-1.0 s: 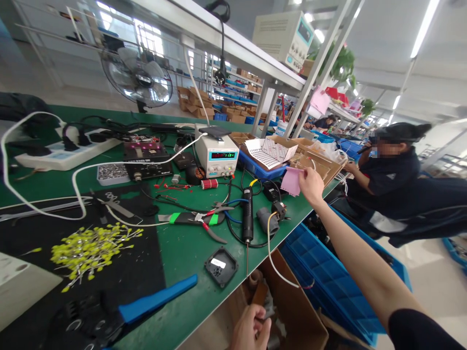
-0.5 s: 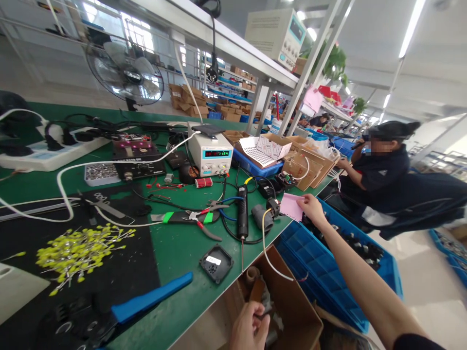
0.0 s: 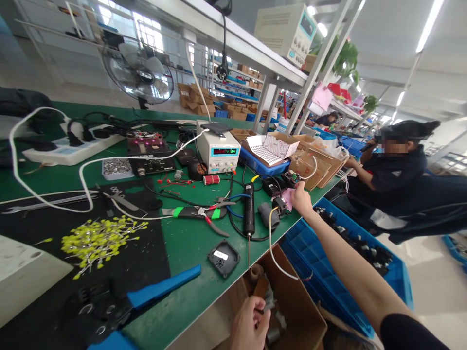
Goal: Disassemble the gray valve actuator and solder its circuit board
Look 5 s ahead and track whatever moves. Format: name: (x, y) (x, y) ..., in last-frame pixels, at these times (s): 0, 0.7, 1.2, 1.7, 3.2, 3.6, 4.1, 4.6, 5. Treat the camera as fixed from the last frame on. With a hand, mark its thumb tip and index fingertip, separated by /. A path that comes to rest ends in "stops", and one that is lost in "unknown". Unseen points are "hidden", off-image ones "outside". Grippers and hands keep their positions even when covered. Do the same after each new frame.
actuator housing with circuit board and cable: (278, 206) (278, 206) (278, 206) (278, 206) (278, 208) (313, 246) outside outside outside
gray valve body: (268, 216) (268, 216) (268, 216) (268, 216) (272, 219) (313, 275) outside outside outside
left hand: (267, 309)/(266, 308) (281, 285)/(293, 291) unknown
right hand: (289, 190)/(293, 189) (293, 322)/(289, 310) (297, 338)/(294, 306) unknown

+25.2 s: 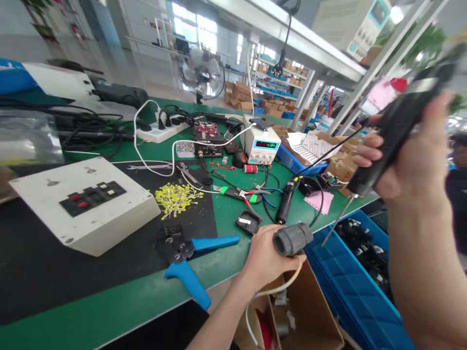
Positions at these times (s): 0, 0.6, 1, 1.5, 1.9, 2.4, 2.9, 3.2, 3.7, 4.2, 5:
actuator housing with circuit board and cable: (286, 251) (283, 250) (286, 250) (292, 244) (297, 263) (284, 269) (267, 254) (245, 242) (249, 248) (265, 264) (280, 251)
gray valve body: (293, 239) (294, 242) (295, 242) (313, 234) (305, 208) (301, 209) (304, 210) (302, 212) (304, 215) (307, 221) (307, 221)
black electric screwdriver: (394, 131) (280, 156) (277, 167) stops
left hand: (303, 260)/(293, 241) (302, 262)/(295, 238) (301, 260)/(293, 232) (302, 260)/(294, 238) (315, 285)/(299, 240) (306, 293)/(285, 243) (277, 257)/(264, 237) (229, 232)/(243, 227) (228, 241)/(268, 228) (233, 270)/(288, 260) (243, 301)/(239, 281)
right hand: (400, 98)/(358, 125) (272, 145)/(273, 149) (284, 196)/(278, 181) (322, 246)/(306, 220) (308, 217)/(305, 202) (302, 215)/(301, 204) (305, 218)/(304, 207) (303, 219)/(303, 199) (265, 277)/(262, 233) (278, 280)/(267, 245) (292, 269)/(287, 231)

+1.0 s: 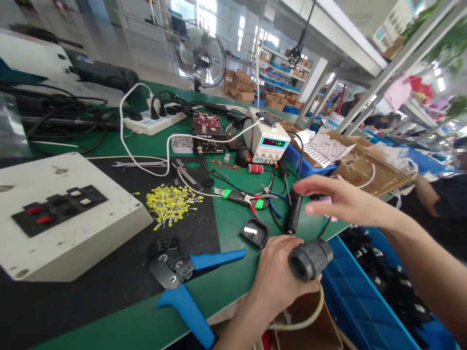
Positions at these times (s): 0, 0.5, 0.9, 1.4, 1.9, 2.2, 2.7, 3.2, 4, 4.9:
actuator housing with circuit board and cable: (301, 269) (307, 262) (322, 296) (311, 309) (291, 292) (262, 274) (271, 290) (295, 315) (302, 280) (328, 296)
gray valve body: (311, 260) (343, 262) (320, 218) (313, 217) (315, 219) (315, 221) (322, 229) (334, 244) stops
left hand: (319, 283)/(308, 247) (320, 282)/(310, 255) (345, 326)/(325, 268) (341, 343)/(311, 275) (308, 302)/(284, 265) (243, 264)/(258, 252) (246, 285)/(291, 257) (253, 326)/(325, 308) outside/(252, 321) outside/(257, 331)
right hand: (303, 209)/(294, 189) (355, 277)/(334, 243) (323, 229)/(319, 211) (315, 225)/(313, 211) (317, 227)/(315, 214) (316, 229)/(316, 207) (291, 328)/(295, 278) (310, 334)/(300, 292) (317, 305)/(310, 255) (342, 328)/(341, 279)

